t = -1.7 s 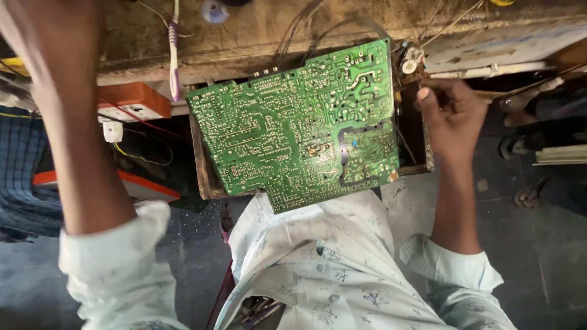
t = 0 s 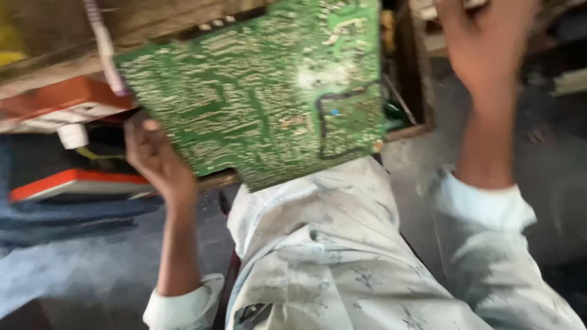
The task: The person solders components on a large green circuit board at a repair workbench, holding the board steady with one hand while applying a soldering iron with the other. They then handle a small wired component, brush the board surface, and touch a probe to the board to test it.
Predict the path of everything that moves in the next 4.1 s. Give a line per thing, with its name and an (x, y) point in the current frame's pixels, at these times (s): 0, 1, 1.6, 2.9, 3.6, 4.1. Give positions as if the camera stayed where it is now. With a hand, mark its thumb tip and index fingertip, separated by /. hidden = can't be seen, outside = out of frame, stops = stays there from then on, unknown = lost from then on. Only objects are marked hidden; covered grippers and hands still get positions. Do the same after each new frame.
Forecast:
large green circuit board: (261, 96) (251, 87) (267, 83) (272, 83) (276, 88) (276, 89)
pink and white toothbrush: (103, 44) (239, 103) (399, 39) (377, 43) (370, 51) (368, 45)
left hand: (151, 125)/(158, 120) (245, 148)/(230, 160) (331, 158)/(343, 134) (328, 157)/(339, 139) stops
right hand: (434, 22)/(445, 12) (327, 128)/(317, 108) (427, 55)/(437, 50) (400, 37)/(411, 49) (394, 47)/(407, 55) (395, 43)/(407, 52)

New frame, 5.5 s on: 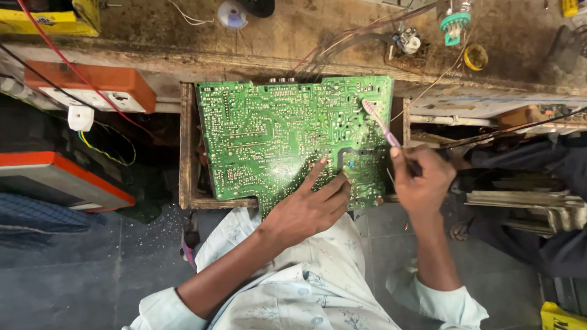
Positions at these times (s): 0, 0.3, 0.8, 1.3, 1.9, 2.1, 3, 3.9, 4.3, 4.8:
pink and white toothbrush: (387, 133) (365, 124) (357, 127) (375, 119) (446, 119) (420, 146) hidden hidden hidden hidden
black test probe with cable: hidden hidden hidden hidden hidden hidden hidden hidden (160, 179) (274, 272)
left hand: (326, 211)/(341, 196) (325, 211)/(338, 199) (323, 212)/(335, 198) (340, 221)/(340, 195) (333, 213)/(345, 188) (326, 208)/(330, 194) (146, 130)/(123, 121) (179, 221)/(166, 229) (201, 295)/(222, 286) (274, 255)/(286, 238)
right hand: (398, 146)/(408, 152) (381, 135)/(390, 143) (377, 136)/(386, 148) (387, 133)/(394, 143) (446, 134)/(454, 147) (426, 162)/(438, 170) (398, 186)/(394, 177) (290, 237)/(287, 227) (229, 273)/(219, 258) (280, 287)/(277, 268)

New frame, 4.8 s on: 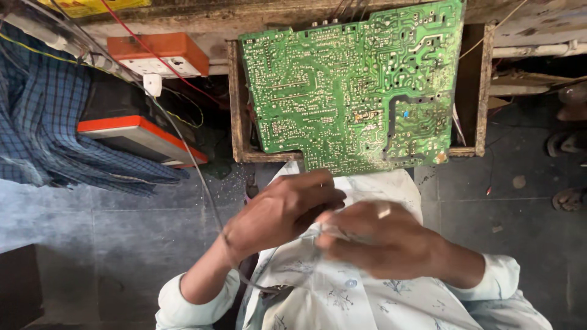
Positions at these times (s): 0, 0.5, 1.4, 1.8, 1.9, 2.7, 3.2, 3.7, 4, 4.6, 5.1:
large green circuit board: (351, 90) (351, 90) (345, 86) (343, 87) (344, 86) (341, 88) stops
black test probe with cable: (328, 229) (377, 197) (379, 136) (375, 147) (395, 152) (456, 78) (447, 72) (450, 69) (451, 69) (449, 65) (445, 67)
left hand: (329, 212)/(342, 195) (344, 279)/(367, 265) (290, 123)/(278, 103) (288, 122)/(276, 102) (281, 116)/(260, 94) (336, 131)/(329, 105) (340, 131)/(332, 106) stops
right hand: (335, 245)/(330, 224) (371, 195)/(364, 176) (373, 131)/(375, 114) (370, 138)/(370, 122) (381, 134)/(387, 122) (433, 52)/(444, 40) (425, 47)/(435, 34) (427, 45)/(437, 29) stops

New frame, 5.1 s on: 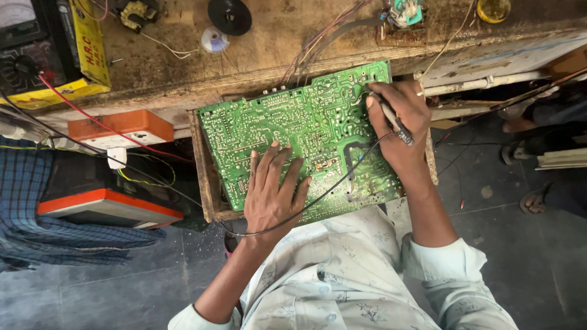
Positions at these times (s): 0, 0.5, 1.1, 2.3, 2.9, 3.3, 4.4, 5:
black test probe with cable: (391, 117) (390, 117) (392, 116) (394, 118) (395, 116) (396, 116) (394, 125) (382, 126)
right hand: (369, 99)/(375, 85) (369, 100)/(373, 85) (372, 97)/(377, 83) (372, 99)/(377, 86) (373, 97)/(378, 84) (373, 98)/(377, 84) (369, 106)/(371, 93) (358, 111)/(362, 98)

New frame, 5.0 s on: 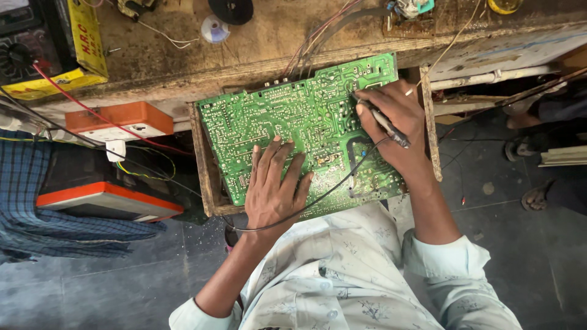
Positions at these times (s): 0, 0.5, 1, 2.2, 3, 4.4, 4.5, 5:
black test probe with cable: (383, 121) (388, 122) (394, 121) (397, 131) (394, 130) (396, 129) (394, 130) (390, 131)
right hand: (360, 105)/(363, 91) (364, 103)/(367, 89) (368, 105)/(371, 92) (372, 111)/(371, 100) stops

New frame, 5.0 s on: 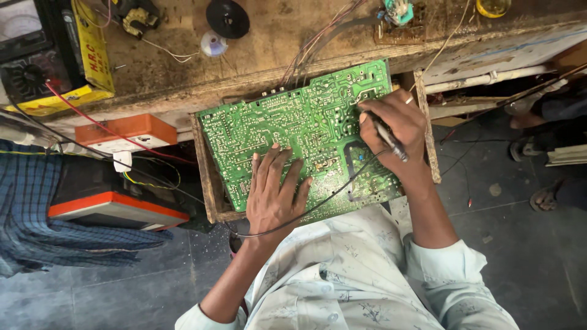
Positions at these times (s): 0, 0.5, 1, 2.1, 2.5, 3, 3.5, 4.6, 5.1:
black test probe with cable: (385, 135) (391, 135) (390, 134) (391, 132) (390, 132) (410, 130) (406, 132) (448, 151) (396, 222)
right hand: (367, 116)/(364, 103) (371, 116)/(368, 106) (371, 114)/(367, 103) (367, 114)/(366, 102) (368, 116)/(366, 103) (389, 109)/(386, 102) (383, 111)/(380, 103) (423, 141)/(427, 126) (428, 157)/(426, 139)

